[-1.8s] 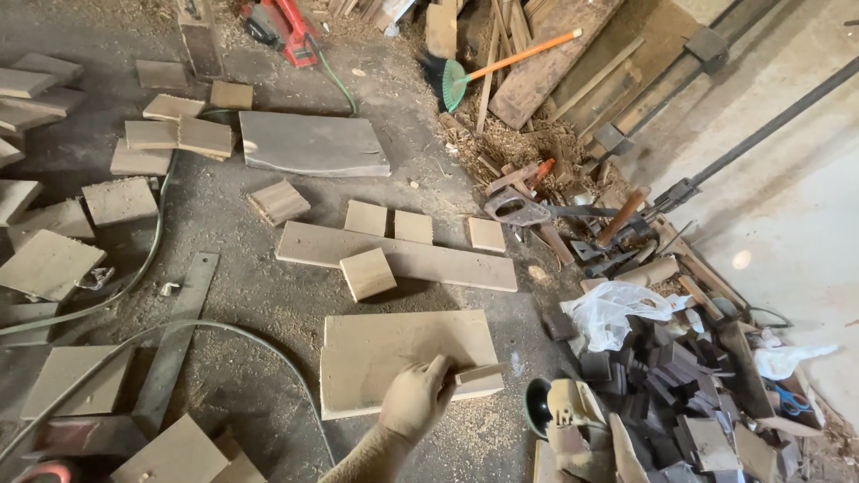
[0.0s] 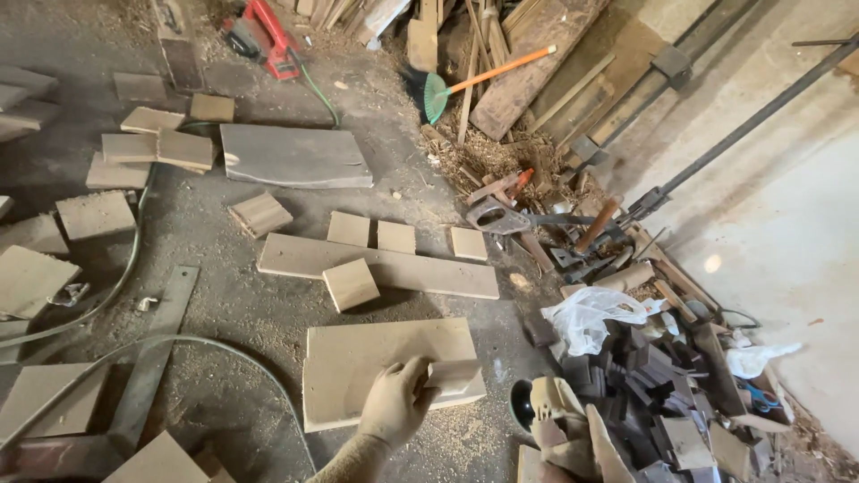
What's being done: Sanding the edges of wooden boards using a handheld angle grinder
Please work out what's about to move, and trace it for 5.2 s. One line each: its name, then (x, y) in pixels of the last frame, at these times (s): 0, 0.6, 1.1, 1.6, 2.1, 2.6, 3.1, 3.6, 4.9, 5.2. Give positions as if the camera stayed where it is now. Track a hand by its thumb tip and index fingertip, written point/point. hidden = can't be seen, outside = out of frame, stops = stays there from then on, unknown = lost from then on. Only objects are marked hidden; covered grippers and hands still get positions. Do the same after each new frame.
angle grinder: (556, 421) (544, 413) (532, 405) (471, 346) (445, 338) (446, 335) (454, 338) (459, 337) (457, 353) (438, 347)
small square wooden block: (452, 376) (455, 386) (433, 349) (431, 346) (421, 349) (420, 346) (423, 347) (424, 346) (423, 346) (414, 355)
left hand: (436, 389)/(436, 361) (419, 389)/(438, 370) (428, 375)/(420, 354) (423, 391)/(420, 364) (416, 386)/(416, 367) (414, 383)/(416, 362) (415, 385)/(418, 365) (412, 387)/(418, 364) (414, 380)/(415, 370) (414, 382)/(415, 371)

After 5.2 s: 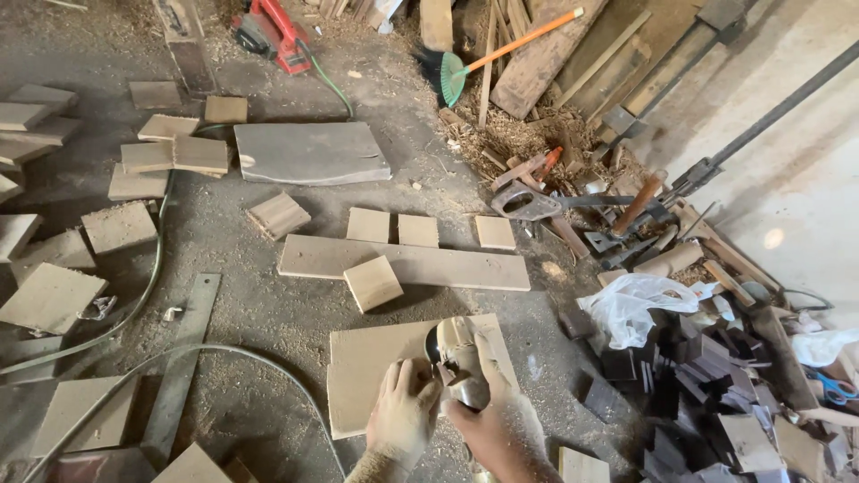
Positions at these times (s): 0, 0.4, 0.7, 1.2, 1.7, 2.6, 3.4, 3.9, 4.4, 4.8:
angle grinder: (459, 360) (513, 365) (567, 417) (568, 414) (513, 367) (467, 345) (466, 345) (562, 387) (577, 424) (565, 420)
small square wooden block: (436, 365) (456, 359) (467, 356) (471, 371) (462, 361) (446, 359) (443, 357) (464, 364) (471, 351) (470, 360)
left hand: (437, 395)/(438, 381) (439, 398)/(436, 386) (454, 380)/(444, 347) (465, 406)/(461, 356) (483, 446)/(460, 387) (465, 443)/(454, 384) (466, 444)/(456, 386) (464, 404)/(450, 374) (459, 350)/(454, 348) (463, 382)/(461, 345)
right hand: (456, 405)/(484, 333) (509, 403)/(532, 334) (585, 423)/(570, 408) (551, 466)/(595, 403) (497, 407)/(530, 349) (461, 388)/(496, 318) (459, 386)/(497, 317) (540, 436)/(576, 359) (566, 466)/(600, 414) (546, 470)/(589, 404)

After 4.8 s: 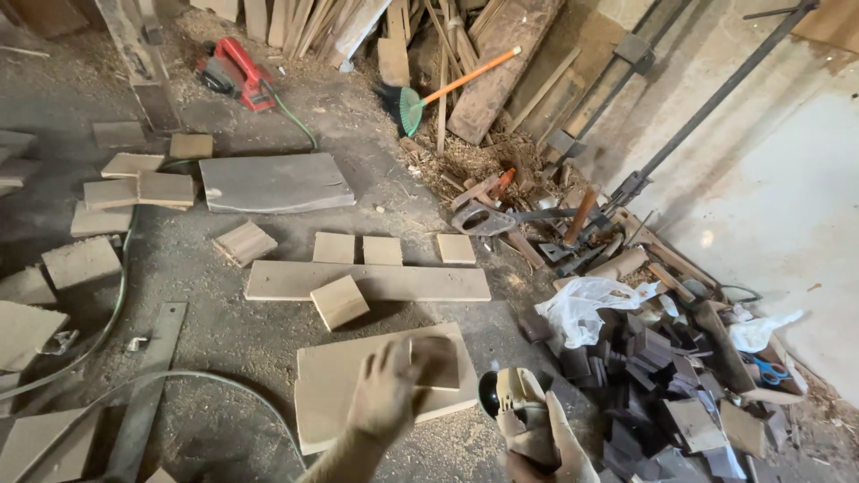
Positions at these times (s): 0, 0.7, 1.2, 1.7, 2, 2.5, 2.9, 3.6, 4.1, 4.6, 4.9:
angle grinder: (522, 409) (466, 356) (429, 346) (457, 349) (434, 352) (445, 360) (436, 347) (520, 390) (529, 398) (496, 363) (477, 356)
small square wooden block: (435, 364) (430, 362) (416, 364) (426, 363) (417, 366) (418, 362) (418, 368) (434, 360) (445, 362) (443, 360) (437, 360)
left hand: (429, 385)/(426, 350) (447, 436)/(427, 385) (442, 438)/(425, 390) (446, 443)/(425, 380) (447, 437)/(423, 390) (446, 434)/(425, 387) (437, 444)/(422, 387) (425, 387)/(417, 369) (443, 396)/(429, 356) (467, 437)/(437, 383) (445, 423)/(434, 382)
right hand: (508, 458)/(542, 392) (457, 394)/(485, 331) (422, 386)/(452, 323) (448, 384)/(480, 325) (428, 394)/(457, 331) (439, 402)/(465, 338) (433, 388)/(460, 321) (508, 438)/(531, 373) (511, 437)/(538, 376) (480, 406)/(515, 347) (464, 392)/(496, 341)

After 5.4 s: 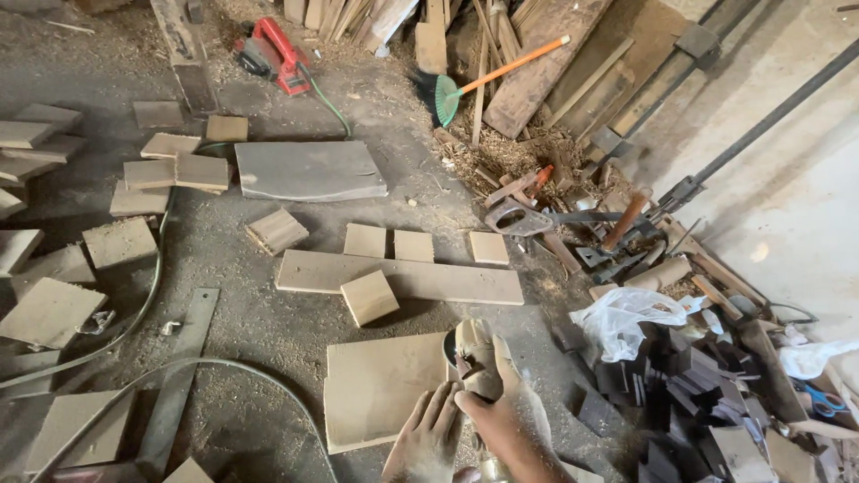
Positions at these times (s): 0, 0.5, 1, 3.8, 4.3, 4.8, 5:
angle grinder: (475, 358) (500, 362) (480, 357) hidden (641, 418) (510, 362) (466, 364)
small square wooden block: (188, 472) (188, 472) (188, 472) (238, 478) (444, 373) (437, 376) (423, 381)
left hand: (475, 453)/(460, 397) (476, 449)/(463, 396) (472, 450)/(458, 397) (266, 462)/(246, 436) (444, 370)/(434, 380) (435, 383)/(429, 382) (433, 386)/(432, 375)
right hand: (464, 401)/(499, 335) (488, 401)/(526, 341) (470, 395)/(507, 331) unknown

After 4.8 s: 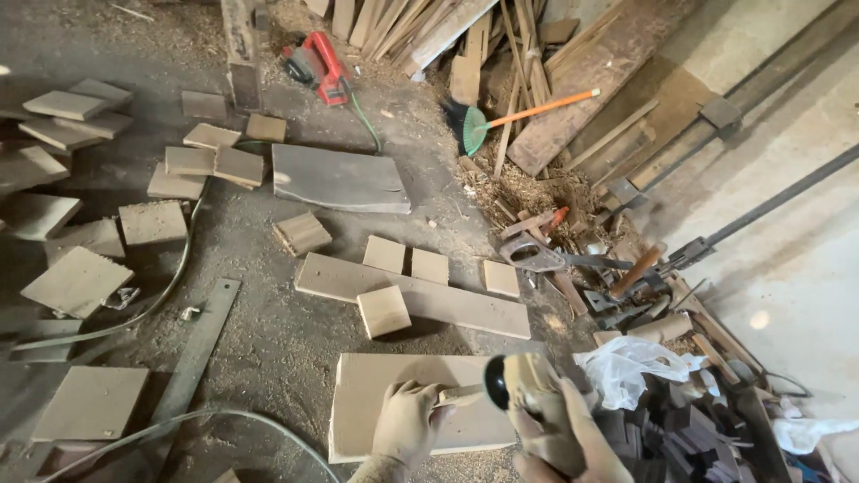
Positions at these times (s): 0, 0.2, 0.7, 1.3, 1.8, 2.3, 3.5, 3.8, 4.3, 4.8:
angle grinder: (534, 396) (490, 391) (510, 397) (508, 392) (490, 389) (488, 392) (569, 395) (591, 417) (542, 394) (499, 397)
small square wooden block: (460, 400) (447, 403) (451, 402) (451, 399) (442, 403) (443, 408) (467, 391) (470, 382) (474, 398) (454, 407)
left hand: (451, 406)/(444, 404) (448, 409)/(448, 397) (449, 408)/(449, 403) (447, 406)/(449, 398) (444, 407)/(449, 398) (449, 406)/(451, 396) (449, 404)/(447, 401) (456, 398)/(463, 372) (465, 406)/(469, 390) (461, 408)/(460, 402)
right hand: (519, 463)/(556, 377) (493, 459)/(511, 380) (509, 453)/(528, 381) (506, 448)/(531, 370) (489, 452)/(513, 371) (487, 452)/(507, 371) (546, 439)/(580, 356) (578, 475)/(612, 404) (531, 451)/(569, 377) (495, 461)/(523, 378)

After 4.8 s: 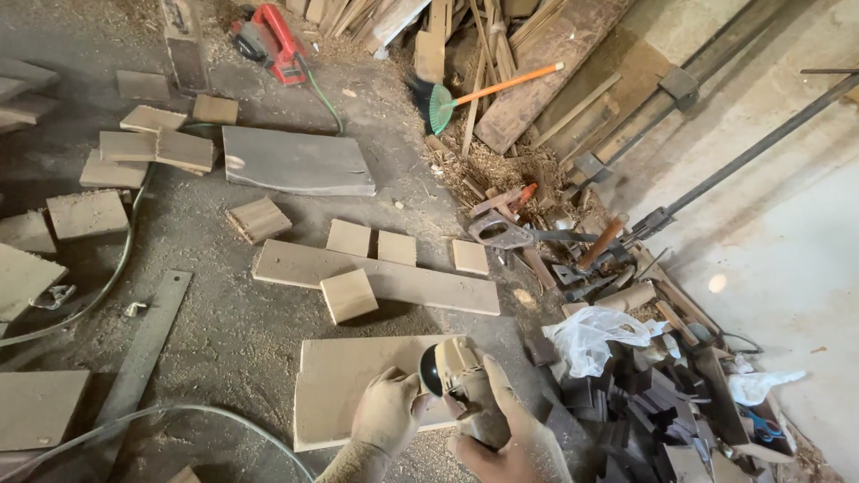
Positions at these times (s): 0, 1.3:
angle grinder: (464, 381) (551, 395)
small square wooden block: (421, 393) (440, 376)
right hand: (461, 446)/(488, 361) (537, 447)/(559, 364)

